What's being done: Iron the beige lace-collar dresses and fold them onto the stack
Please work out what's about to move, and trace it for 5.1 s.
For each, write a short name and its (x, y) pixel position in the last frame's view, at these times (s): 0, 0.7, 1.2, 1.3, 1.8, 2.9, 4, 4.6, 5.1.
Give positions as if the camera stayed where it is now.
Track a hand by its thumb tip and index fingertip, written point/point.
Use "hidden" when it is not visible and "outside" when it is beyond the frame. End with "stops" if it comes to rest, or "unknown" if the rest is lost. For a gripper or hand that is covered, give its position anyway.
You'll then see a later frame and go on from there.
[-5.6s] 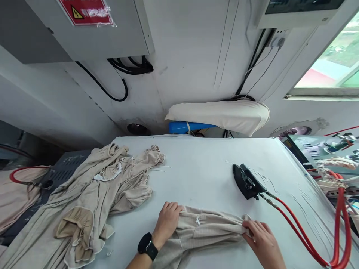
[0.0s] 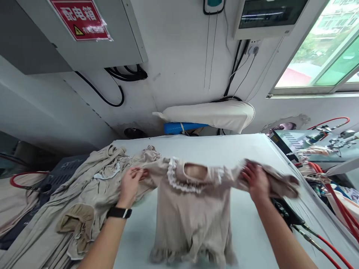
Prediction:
beige lace-collar dress: (194, 209) (187, 188) (187, 201) (186, 189) (185, 201) (188, 205) stops
left hand: (142, 175)/(138, 174) (162, 212)/(165, 211) (153, 220)/(154, 221) (148, 196)/(151, 195) (139, 223)/(143, 223) (183, 254)/(182, 252) (208, 236)/(210, 235) (227, 232)/(229, 233) (228, 238)/(232, 238)
right hand: (246, 167)/(244, 165) (220, 205)/(220, 203) (221, 215)/(224, 211) (227, 195)/(228, 192) (232, 215)/(235, 211) (206, 260)/(198, 248) (234, 237)/(232, 234) (233, 235)/(233, 237) (234, 238)/(233, 239)

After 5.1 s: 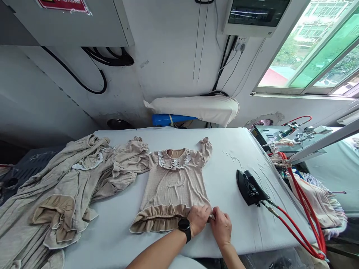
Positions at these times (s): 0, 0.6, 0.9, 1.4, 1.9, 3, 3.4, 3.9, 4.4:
beige lace-collar dress: (174, 188) (176, 188) (175, 189) (178, 191) (178, 195) (181, 196) stops
left hand: (208, 216)/(211, 216) (212, 224)/(213, 226) (186, 220)/(190, 209) (170, 232)/(171, 233) (139, 230)/(144, 220) (136, 232)/(141, 226) (134, 235)/(142, 224) (137, 228)/(143, 221) (138, 230)/(143, 225)
right hand: (213, 216)/(212, 216) (216, 214)/(214, 213) (215, 224)/(213, 213) (198, 235)/(195, 233) (175, 231)/(177, 231) (153, 235)/(154, 236) (154, 238)/(152, 239) (152, 246)/(151, 246) (153, 239)/(147, 232)

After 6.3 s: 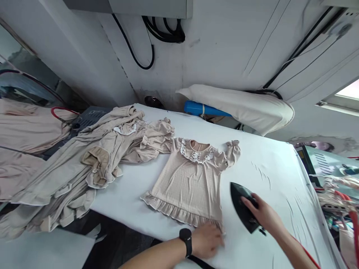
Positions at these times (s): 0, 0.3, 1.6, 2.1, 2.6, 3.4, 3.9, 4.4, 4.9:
beige lace-collar dress: (192, 182) (189, 180) (186, 180) (180, 219) (180, 204) (184, 195) (192, 195) (186, 194) (178, 195)
black steam iron with red hoses: hidden (205, 216) (274, 205) (274, 205) (274, 205) (274, 205) (274, 205) (273, 205) (201, 189)
left hand: (217, 252)/(221, 247) (161, 195)/(162, 196) (150, 182)/(153, 181) unknown

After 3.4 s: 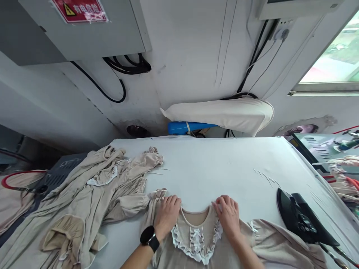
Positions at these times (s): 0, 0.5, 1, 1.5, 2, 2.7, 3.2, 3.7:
beige lace-collar dress: (196, 248) (207, 243) (199, 248) (189, 253) (190, 261) (185, 258) (187, 258) (182, 261)
black steam iron with red hoses: (302, 218) (302, 218) (301, 218) (215, 228) (208, 238) (197, 218) (193, 219) (202, 262)
left hand: (179, 208)/(182, 207) (212, 204)/(211, 204) (171, 205)/(178, 202) (172, 211)/(180, 210) (181, 217)/(182, 217) (165, 218)/(162, 222) (157, 223)/(159, 222) (160, 216)/(159, 218)
right hand: (217, 205)/(219, 205) (221, 203)/(224, 203) (303, 209)/(307, 210) (208, 221)/(211, 214) (196, 243)/(199, 234) (183, 217)/(189, 214) (180, 224)/(185, 220) outside

